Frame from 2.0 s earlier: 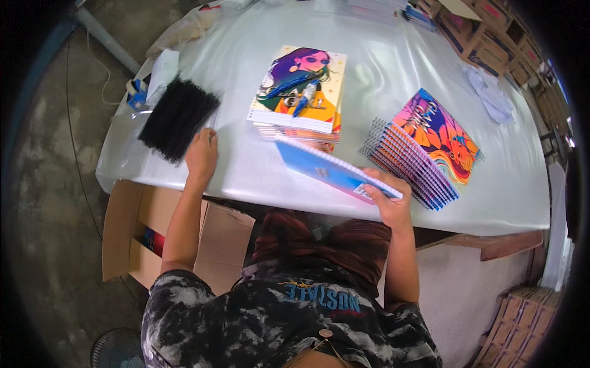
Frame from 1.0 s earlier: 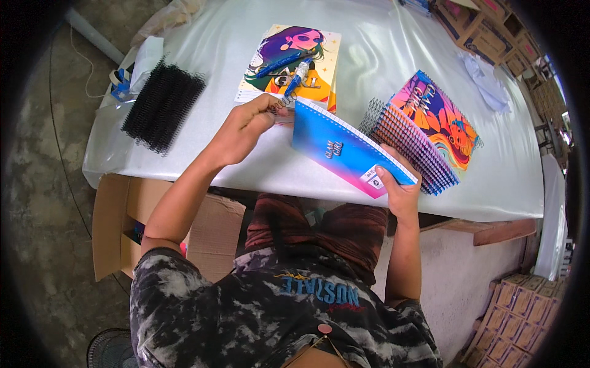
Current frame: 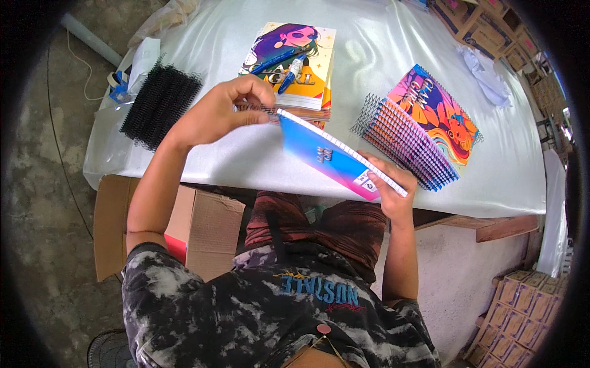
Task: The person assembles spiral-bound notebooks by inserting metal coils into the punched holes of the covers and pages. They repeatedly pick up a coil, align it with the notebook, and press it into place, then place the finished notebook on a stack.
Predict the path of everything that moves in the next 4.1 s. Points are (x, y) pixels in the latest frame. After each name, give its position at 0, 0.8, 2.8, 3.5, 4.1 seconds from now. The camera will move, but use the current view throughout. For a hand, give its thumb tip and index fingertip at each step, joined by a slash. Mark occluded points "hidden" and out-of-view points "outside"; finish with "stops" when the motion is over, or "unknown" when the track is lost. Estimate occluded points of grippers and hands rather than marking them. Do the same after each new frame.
notebook with orange floral front and blue back: (334, 156) (315, 159) (318, 186) (318, 163) (312, 170)
black spiral coil: (254, 109) hidden (248, 125) (257, 125) (264, 124)
left hand: (270, 114)/(270, 108) (255, 129)/(258, 112) (305, 223)/(295, 145) (320, 130)/(300, 75) (311, 221)/(307, 160)
right hand: (369, 175)/(365, 159) (345, 176)/(339, 157) (327, 191)/(326, 172) (332, 178)/(325, 153) (326, 180)/(320, 153)

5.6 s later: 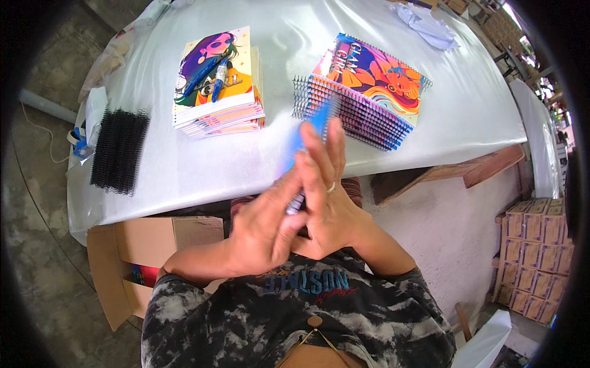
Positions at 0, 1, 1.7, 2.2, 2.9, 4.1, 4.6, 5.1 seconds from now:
notebook with orange floral front and blue back: (309, 147) (351, 136) (377, 76) (371, 75) (370, 61) stops
notebook with purple-haired girl front and blue back: (214, 69) (214, 69) (214, 69) (214, 69) (214, 69) (210, 43) (210, 46) (257, 136)
black spiral coil: (298, 198) (341, 83) (359, 99) (351, 97) (359, 81) stops
left hand: (302, 210)/(298, 162) (300, 113)/(282, 78) (308, 53)/(304, 73) (278, 77)/(296, 89) (300, 69)/(301, 76) (196, 57)/(201, 48) (184, 101)/(134, 74) (232, 155)/(224, 138)
right hand: (283, 217)/(297, 147) (386, 117)/(398, 108) (407, 113)/(421, 107) (412, 129)/(417, 118) (417, 111)/(406, 102) (255, 89)/(283, 53) (244, 50)/(245, 42) (292, 136)/(298, 121)

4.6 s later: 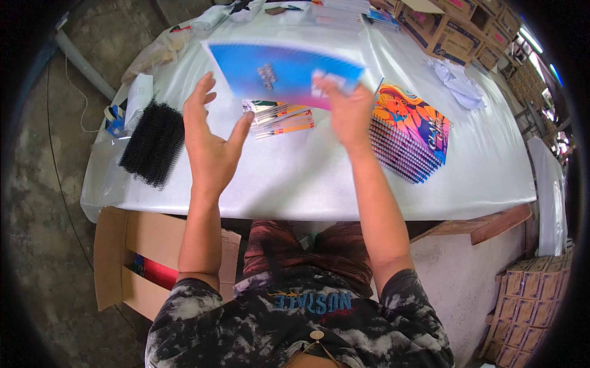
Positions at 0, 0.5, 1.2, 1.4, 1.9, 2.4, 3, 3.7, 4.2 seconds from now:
notebook with purple-haired girl front and blue back: (286, 75) (303, 167) (308, 169) (306, 173) (320, 170) (321, 169) (333, 165) (331, 167) (323, 174)
black spiral coil: hidden hidden hidden hidden (188, 146) (160, 141) (273, 122) (247, 156) (265, 137)
left hand: (253, 118)/(214, 77) (272, 179)/(268, 161) (226, 158)/(225, 143) (188, 146)/(177, 143) (185, 171)/(174, 171) (162, 138)/(158, 129) (270, 130)/(272, 142) (274, 117)/(272, 140) (271, 148)/(277, 131)
right hand: (313, 87)/(314, 81) (333, 174)/(341, 162) (338, 178)/(336, 169) (339, 179)/(337, 162) (354, 182)/(352, 164) (352, 181)/(351, 165) (361, 178)/(363, 159) (360, 182)/(358, 166) (352, 182)/(350, 167)

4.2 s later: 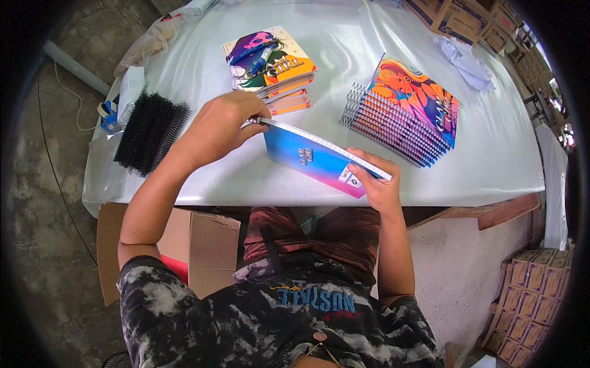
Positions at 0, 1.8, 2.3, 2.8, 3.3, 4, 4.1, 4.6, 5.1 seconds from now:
notebook with purple-haired girl front and blue back: (318, 158) (297, 181) (294, 189) (315, 187) (305, 194) (286, 163) (288, 162) (270, 153) (335, 203)
black spiral coil: (254, 121) (219, 120) (243, 161) (232, 131) (222, 140) (272, 143) (264, 151) (273, 141) (341, 154)
left hand: (259, 132)/(266, 113) (274, 198)/(256, 133) (288, 211)/(265, 157) (288, 239)/(286, 187) (295, 191)/(245, 114) (314, 243)/(317, 182) (317, 244)/(324, 216) (331, 238)/(330, 185) (311, 154)/(318, 149)
right hand: (351, 166)/(348, 150) (331, 197)/(326, 179) (317, 209)/(314, 191) (325, 199)/(325, 177) (315, 197)/(307, 181) (313, 193)/(308, 166) (313, 195)/(307, 168) (305, 189)/(304, 155) (349, 166)/(344, 151)

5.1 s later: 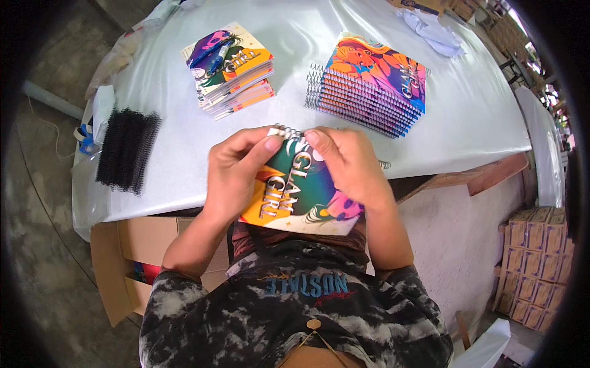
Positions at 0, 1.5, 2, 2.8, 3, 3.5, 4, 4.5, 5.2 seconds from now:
notebook with purple-haired girl front and blue back: (302, 184) (401, 61) (381, 65) stops
notebook with purple-haired girl front and blue back: (226, 57) (226, 57) (226, 57) (248, 71) (240, 103) (270, 145) (270, 145) (278, 139) (290, 138)
black spiral coil: (300, 134) (433, 23) (393, 47) (387, 45) stops
black spiral coil: hidden hidden hidden hidden hidden hidden hidden (130, 158) (223, 119)
left hand: (272, 140)/(279, 134) (350, 19)/(337, 15) (333, 49)/(326, 55) (245, 88)/(249, 79) (241, 141)/(246, 120) (235, 158)/(230, 138) (211, 162)/(210, 148) (123, 161)/(119, 154) (216, 117)/(220, 127)
right hand: (311, 145)/(305, 132) (478, 103)/(486, 93) (414, 94)/(418, 91) (291, 128)/(299, 89) (278, 137)/(266, 110) (305, 157)/(304, 150) (306, 148)/(301, 130) (318, 144)/(315, 123) (324, 143)/(322, 123)

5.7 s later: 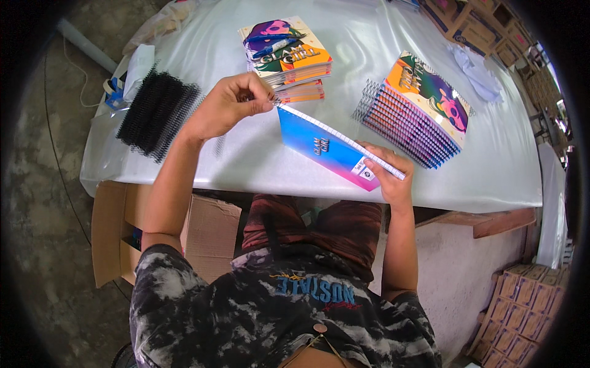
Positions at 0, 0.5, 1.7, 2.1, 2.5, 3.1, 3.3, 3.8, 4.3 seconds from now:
notebook with purple-haired girl front and blue back: (332, 149) (328, 150) (320, 157) (310, 166) (322, 179) (320, 176) (309, 177) (306, 162) (285, 136)
black spiral coil: (267, 99) (274, 106) (270, 110) (232, 108) (235, 118) (270, 134) (235, 125) (270, 127) (286, 122)
left hand: (272, 102)/(265, 97) (271, 120)/(273, 103) (291, 133)/(288, 83) (290, 180)/(263, 113) (292, 210)/(295, 160) (301, 234)/(316, 185) (311, 202)/(299, 140) (309, 231)/(310, 163) (329, 226)/(334, 170)
right hand: (367, 161)/(365, 145) (360, 165)/(355, 150) (347, 173)/(343, 155) (331, 183)/(331, 164) (330, 193)/(331, 171) (329, 187)/(327, 166) (316, 191)/(313, 166) (321, 184)/(317, 162) (318, 172)/(320, 145)

